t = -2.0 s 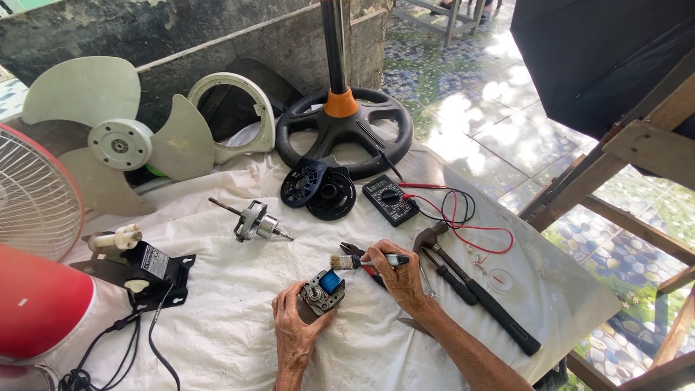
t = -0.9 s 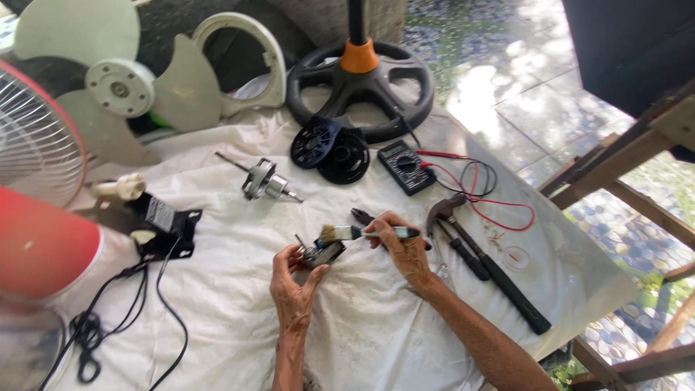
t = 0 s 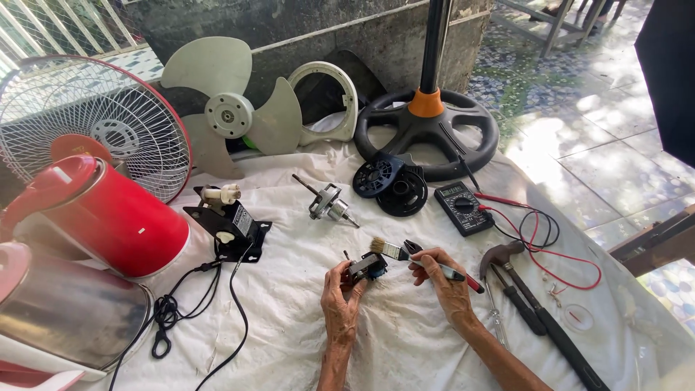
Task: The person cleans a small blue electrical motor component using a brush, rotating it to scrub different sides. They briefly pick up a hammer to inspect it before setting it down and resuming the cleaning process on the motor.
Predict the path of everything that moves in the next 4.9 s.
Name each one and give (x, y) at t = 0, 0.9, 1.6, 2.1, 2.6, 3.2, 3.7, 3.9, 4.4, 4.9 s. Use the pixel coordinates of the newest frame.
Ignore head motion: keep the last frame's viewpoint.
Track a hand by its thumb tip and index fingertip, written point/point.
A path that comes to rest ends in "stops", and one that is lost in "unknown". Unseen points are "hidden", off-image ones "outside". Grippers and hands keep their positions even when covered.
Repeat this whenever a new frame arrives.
small paintbrush: (415, 260) (419, 258) (426, 259) (415, 273) (412, 279) (408, 282) (403, 291) (404, 290) (416, 280) (423, 273)
right hand: (425, 259)/(413, 258) (433, 252)/(418, 257) (438, 255)/(426, 258) (422, 265)/(411, 276) (418, 272)/(408, 285) (415, 283)/(406, 289) (405, 293)/(399, 298) (407, 292)/(400, 297) (422, 272)/(411, 284) (429, 265)/(416, 278)

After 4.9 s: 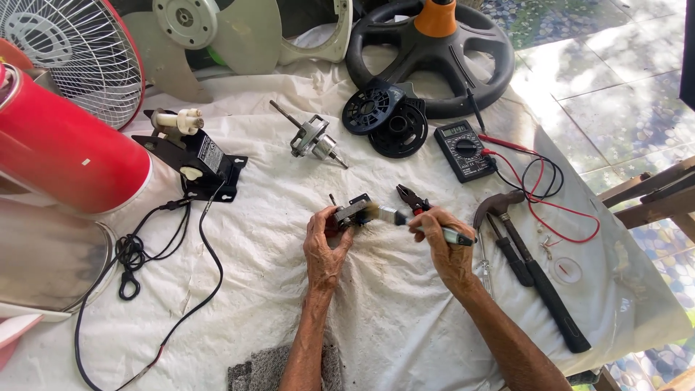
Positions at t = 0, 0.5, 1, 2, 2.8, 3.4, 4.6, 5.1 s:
small motor with blue coil: (353, 212) (355, 214) (361, 223) (368, 227) (371, 227) (370, 223) (327, 207) (321, 207)
small paintbrush: (416, 224) (427, 216) (429, 216) (424, 218) (425, 217) (431, 213) (384, 233) (404, 222)
left hand: (352, 226)/(336, 207) (353, 225)/(339, 208) (351, 233)/(350, 213) (356, 241)/(356, 227) (359, 240)/(362, 229) (358, 236)/(359, 219) (319, 222)/(314, 211) (312, 220)/(312, 210)
right hand: (423, 215)/(407, 228) (440, 202)/(420, 214) (444, 203)/(424, 218) (434, 205)/(417, 217) (432, 213)/(419, 224) (440, 198)/(425, 211) (389, 242)/(380, 242) (422, 217)/(403, 222)

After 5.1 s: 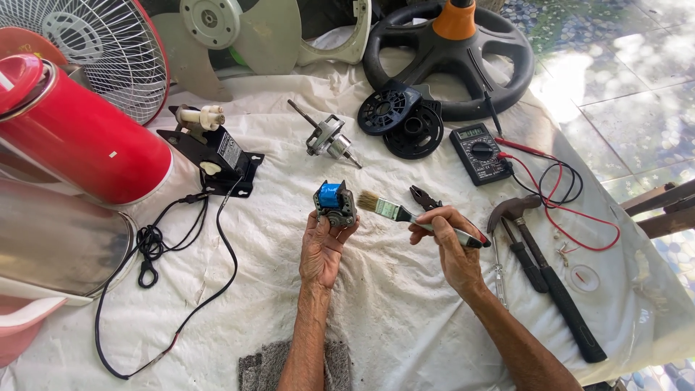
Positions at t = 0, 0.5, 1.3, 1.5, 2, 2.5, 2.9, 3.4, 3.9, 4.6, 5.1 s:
small motor with blue coil: (335, 204) (334, 210) (336, 213) (337, 214) (333, 214) (336, 213) (349, 217) (342, 215) (353, 220) (351, 223) (368, 240)
small paintbrush: (417, 220) (413, 220) (414, 221) (422, 217) (416, 224) (413, 233) (420, 226) (426, 220) (427, 218) (427, 231) (440, 222)
left hand: (326, 217)/(326, 207) (324, 218)/(333, 202) (336, 223)/(330, 207) (335, 226)/(330, 209) (331, 223)/(332, 208) (333, 225)/(333, 207) (345, 226)/(346, 209) (339, 222)/(340, 209) (346, 228)/(348, 210) (343, 230)/(351, 211) (357, 242)/(372, 216)
right hand: (436, 216)/(416, 221) (429, 213)/(413, 218) (432, 213)/(417, 217) (435, 212)/(420, 218) (423, 222)/(411, 226) (431, 220)/(414, 232) (437, 211)/(418, 223) (444, 206)/(427, 219) (448, 205)/(428, 217) (454, 208)/(430, 227) (458, 200)/(440, 219)

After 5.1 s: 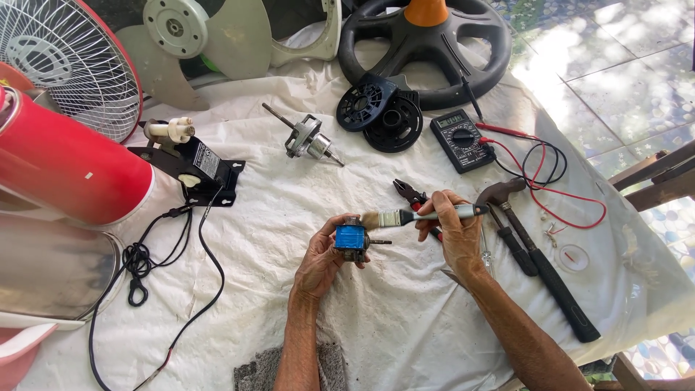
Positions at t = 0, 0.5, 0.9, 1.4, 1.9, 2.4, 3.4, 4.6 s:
small motor with blue coil: (351, 240) (332, 213) (341, 217) (340, 218) (341, 220) (339, 225) (342, 214) (324, 209)
small paintbrush: (420, 216) (427, 200) (394, 218) (395, 223) (387, 224) (389, 226) (389, 227) (386, 232)
left hand: (339, 244)/(354, 215) (327, 220)/(308, 201) (344, 225)/(299, 200) (344, 222)/(308, 199) (341, 224)/(322, 202) (342, 232)/(328, 207) (347, 232)/(333, 214) (307, 218)/(311, 211)
right hand: (436, 192)/(420, 213) (450, 185)/(431, 199) (402, 218)/(393, 220) (401, 223)/(392, 230) (393, 224)/(383, 231) (394, 223)/(384, 230) (396, 227)/(389, 234) (392, 226)/(383, 239)

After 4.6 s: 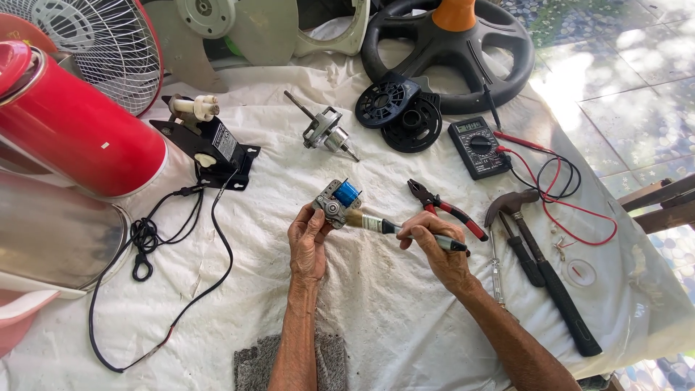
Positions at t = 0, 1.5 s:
small motor with blue coil: (338, 202) (353, 202)
small paintbrush: (403, 230) (416, 214)
left hand: (320, 210)/(324, 203) (359, 219)/(344, 201)
right hand: (410, 224)/(399, 237) (426, 212)/(412, 219)

